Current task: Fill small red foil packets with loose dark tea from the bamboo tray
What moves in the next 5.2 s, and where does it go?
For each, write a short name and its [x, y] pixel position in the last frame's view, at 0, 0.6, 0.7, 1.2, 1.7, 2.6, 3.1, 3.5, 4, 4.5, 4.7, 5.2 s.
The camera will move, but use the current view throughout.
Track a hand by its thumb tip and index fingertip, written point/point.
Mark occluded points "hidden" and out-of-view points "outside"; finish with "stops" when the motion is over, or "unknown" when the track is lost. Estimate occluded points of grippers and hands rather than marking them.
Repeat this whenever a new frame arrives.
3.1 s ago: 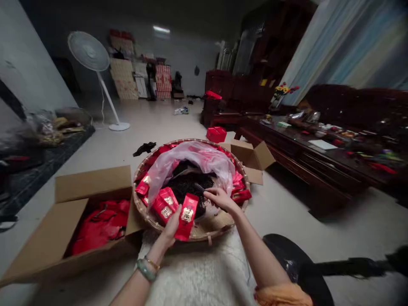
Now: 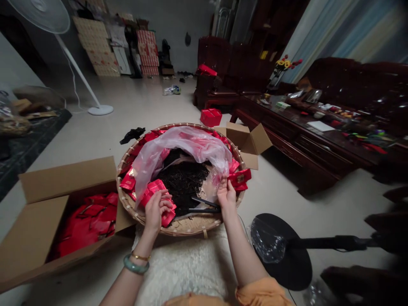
red foil packet: [157, 194] [157, 194] [157, 194] [163, 208] [163, 199] [180, 198] [179, 200] [175, 194] [176, 198] [179, 201] [178, 203] [184, 196]
left hand: [163, 192]/[167, 191] [159, 193]/[158, 187] [162, 193]/[159, 187] [163, 200]/[162, 190] [149, 192]/[144, 185] [176, 198]/[175, 194] [175, 200]/[175, 196] [167, 193]/[170, 189] [170, 195]/[172, 188] [171, 196]/[176, 192] [165, 191]/[176, 195] [177, 201]/[185, 186]

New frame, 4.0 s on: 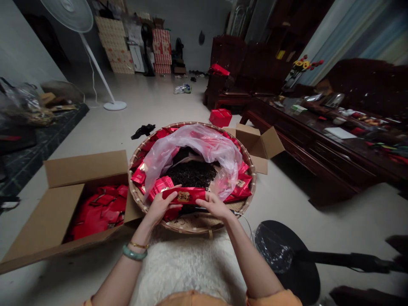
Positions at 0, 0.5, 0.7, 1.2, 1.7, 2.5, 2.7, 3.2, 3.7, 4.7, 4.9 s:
red foil packet: [184, 196] [187, 199] [186, 201] [192, 195] [189, 192] [178, 187] [178, 187] [177, 187] [176, 186] [177, 185] [182, 183]
black handheld heat sealer: [199, 210] [199, 210] [199, 210] [199, 210] [199, 210] [214, 190] [216, 193] stops
handful of dark tea leaves: hidden hidden hidden hidden hidden hidden hidden hidden hidden [198, 179] [203, 170]
left hand: [179, 192]/[181, 185] [181, 194]/[184, 190] [175, 188]/[184, 192] [186, 199]/[194, 185] [185, 197]/[189, 183] [180, 190]/[178, 179] [182, 190]/[179, 179] [181, 190]/[177, 178] [180, 188]/[176, 177] [181, 187]/[177, 177] [184, 186]/[181, 177]
right hand: [195, 201]/[188, 194] [198, 196]/[188, 196] [198, 193]/[187, 201] [196, 183]/[185, 188] unknown

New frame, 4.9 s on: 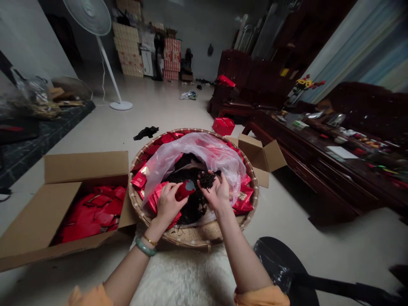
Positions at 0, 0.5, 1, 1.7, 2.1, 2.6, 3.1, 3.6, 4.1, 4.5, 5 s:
handful of dark tea leaves: [207, 179] [197, 177] [192, 177] hidden hidden hidden hidden hidden hidden hidden hidden
left hand: [185, 195]/[183, 184] [189, 193]/[186, 182] [187, 191]/[182, 181] [184, 192]/[179, 181] [185, 192]/[179, 181] [188, 193]/[183, 181] [187, 192]/[179, 178] [184, 195]/[181, 183] [185, 196]/[181, 184] [186, 199]/[184, 186] [192, 201]/[190, 194]
right hand: [220, 173]/[211, 173] [218, 165]/[202, 167] [215, 165]/[203, 163] [198, 189]/[195, 182] [202, 181]/[203, 178] [192, 182]/[192, 175] [199, 177]/[194, 172] [186, 195]/[185, 190] [187, 197]/[187, 189] [189, 197]/[189, 196] [196, 194]/[197, 194]

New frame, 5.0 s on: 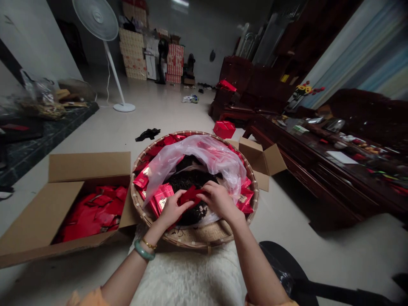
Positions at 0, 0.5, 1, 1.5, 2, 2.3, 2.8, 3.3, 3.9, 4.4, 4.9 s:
red foil packet: [189, 198] [190, 207] [190, 205] [188, 209] [189, 211] [188, 212] [190, 212] [190, 206] [184, 207] [187, 207] [181, 205]
left hand: [193, 202]/[191, 195] [196, 219]/[194, 208] [187, 204]/[188, 208] [188, 199]/[190, 207] [195, 211]/[193, 207] [195, 221]/[193, 206] [194, 224]/[195, 208] [192, 218]/[193, 199] [191, 210]/[189, 198] [189, 207]/[189, 200] [188, 205]/[185, 198]
right hand: [197, 195]/[198, 195] [198, 194]/[204, 199] [200, 192]/[205, 197] [193, 202]/[196, 205] [192, 204]/[194, 203] [195, 197]/[195, 206] [198, 214]/[192, 213] unknown

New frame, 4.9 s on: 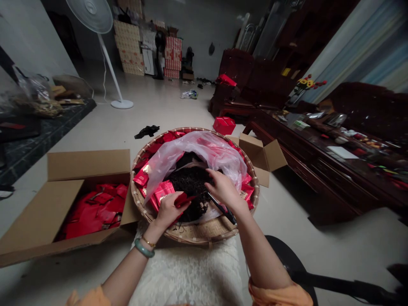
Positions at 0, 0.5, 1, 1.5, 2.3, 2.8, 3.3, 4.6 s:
red foil packet: [182, 201] [188, 207] [191, 211] [187, 208] [189, 222] [188, 252] [190, 260] [188, 215]
black handheld heat sealer: [222, 209] [222, 209] [218, 204] [216, 201] [205, 202] [208, 234] [214, 246] [221, 194]
left hand: [189, 202]/[185, 195] [198, 212]/[194, 208] [198, 201]/[197, 204] [198, 207]/[195, 203] [203, 223]/[200, 213] [205, 254]/[199, 239] [207, 260]/[197, 242] [198, 206]/[198, 209]
right hand: [208, 184]/[203, 175] [183, 200]/[188, 197] [198, 180]/[200, 186] [216, 202]/[222, 192] [206, 207]/[202, 197] [206, 215]/[201, 209] [205, 216]/[202, 211] [201, 197]/[199, 198]

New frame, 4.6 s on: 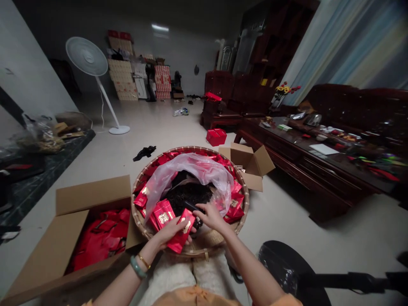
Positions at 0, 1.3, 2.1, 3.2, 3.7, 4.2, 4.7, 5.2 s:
red foil packet: [182, 229] [182, 226] [220, 198] [223, 194] [228, 198] stops
red foil packet: [163, 216] [163, 216] [163, 216] [167, 221] [180, 210] [182, 218] [182, 211] [183, 212]
left hand: [190, 220]/[192, 224] [186, 205]/[185, 209] [175, 199]/[178, 197] [162, 214]/[162, 203] [172, 211]/[167, 210] [181, 218]/[183, 212] [176, 209]/[176, 207] [174, 205]/[177, 207]
right hand: [194, 212]/[193, 213] [187, 206]/[188, 213] [217, 199]/[217, 199] [227, 194]/[224, 190] [192, 205]/[191, 199] [190, 209]/[189, 205] [190, 207]/[190, 209] [188, 210]/[183, 212]

